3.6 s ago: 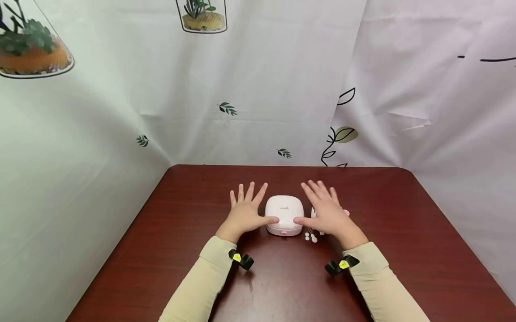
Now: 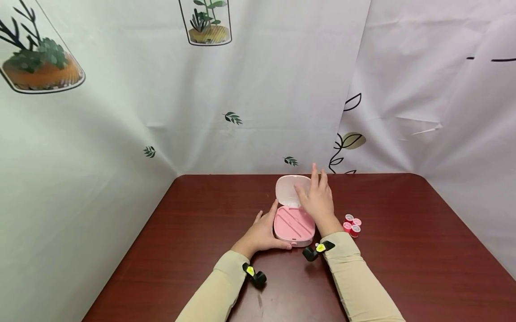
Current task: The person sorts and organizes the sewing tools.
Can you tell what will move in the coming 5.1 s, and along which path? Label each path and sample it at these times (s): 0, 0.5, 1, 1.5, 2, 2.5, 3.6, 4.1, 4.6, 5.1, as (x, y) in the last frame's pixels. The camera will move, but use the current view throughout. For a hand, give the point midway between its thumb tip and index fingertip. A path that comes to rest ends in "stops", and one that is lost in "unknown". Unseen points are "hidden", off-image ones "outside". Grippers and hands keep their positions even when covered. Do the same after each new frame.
pink insert tray: (293, 224) (293, 224) (293, 224) (286, 223) (287, 223) (293, 213) (335, 183) (337, 191) (342, 195) (341, 201)
right hand: (303, 175) (302, 181) (302, 180) (281, 219) (287, 221) (295, 209) (340, 181) (341, 187) (347, 194) (344, 200)

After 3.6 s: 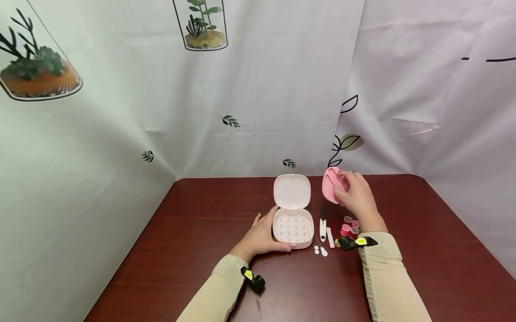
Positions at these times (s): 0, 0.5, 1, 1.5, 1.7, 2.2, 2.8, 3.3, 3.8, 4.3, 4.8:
pink insert tray: (332, 185) (335, 192) (339, 197) (338, 202) (338, 205) (336, 205) (339, 209) stops
right hand: (338, 183) (339, 189) (345, 196) (343, 202) (342, 204) (341, 205) (342, 199) (342, 209) (344, 220) stops

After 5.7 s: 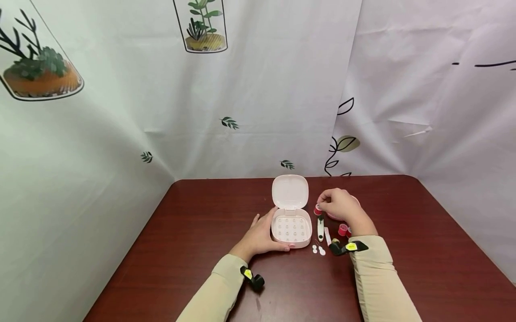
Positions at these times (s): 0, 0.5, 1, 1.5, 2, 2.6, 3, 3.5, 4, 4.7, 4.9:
red thread spool: (318, 211) (301, 213) (291, 216) (287, 221) stops
right hand: (318, 206) (301, 210) (290, 213) (286, 218) (285, 220) (285, 222) (285, 222) (294, 207) (315, 204) (346, 209) (350, 212)

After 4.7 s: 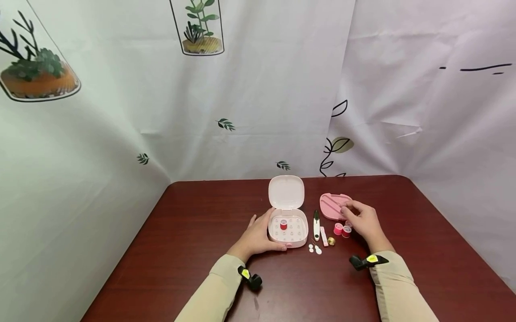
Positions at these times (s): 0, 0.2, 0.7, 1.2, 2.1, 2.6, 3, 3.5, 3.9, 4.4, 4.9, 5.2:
bright pink thread spool: (349, 224) (349, 224) (349, 224) (348, 223) (342, 221) (335, 218) (328, 219) (316, 221) (304, 223) (297, 225) (294, 225) (293, 226)
right hand: (342, 208) (345, 211) (347, 219) (346, 221) (341, 216) (334, 212) (327, 213) (312, 215) (299, 218) (292, 219) (289, 220) (287, 221)

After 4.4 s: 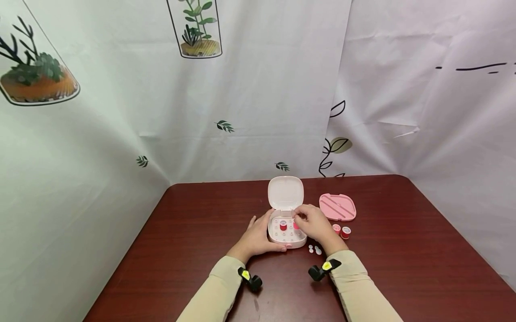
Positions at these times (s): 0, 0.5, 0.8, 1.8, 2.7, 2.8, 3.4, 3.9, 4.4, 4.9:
right hand: (291, 220) (288, 221) (287, 221) (285, 221) (286, 221) (286, 221) (291, 216) (312, 207) (337, 205) (352, 217)

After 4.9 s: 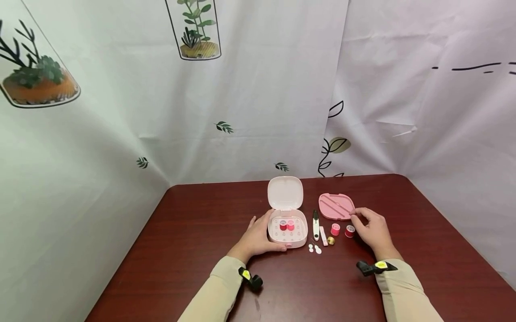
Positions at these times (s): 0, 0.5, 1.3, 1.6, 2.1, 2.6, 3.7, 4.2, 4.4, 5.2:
red thread spool: (349, 232) (349, 232) (348, 230) (342, 222) (329, 218) (310, 220) (296, 227) (293, 230) stops
right hand: (351, 217) (349, 225) (349, 225) (344, 219) (331, 213) (309, 216) (293, 225) (290, 229) (290, 229) (290, 224)

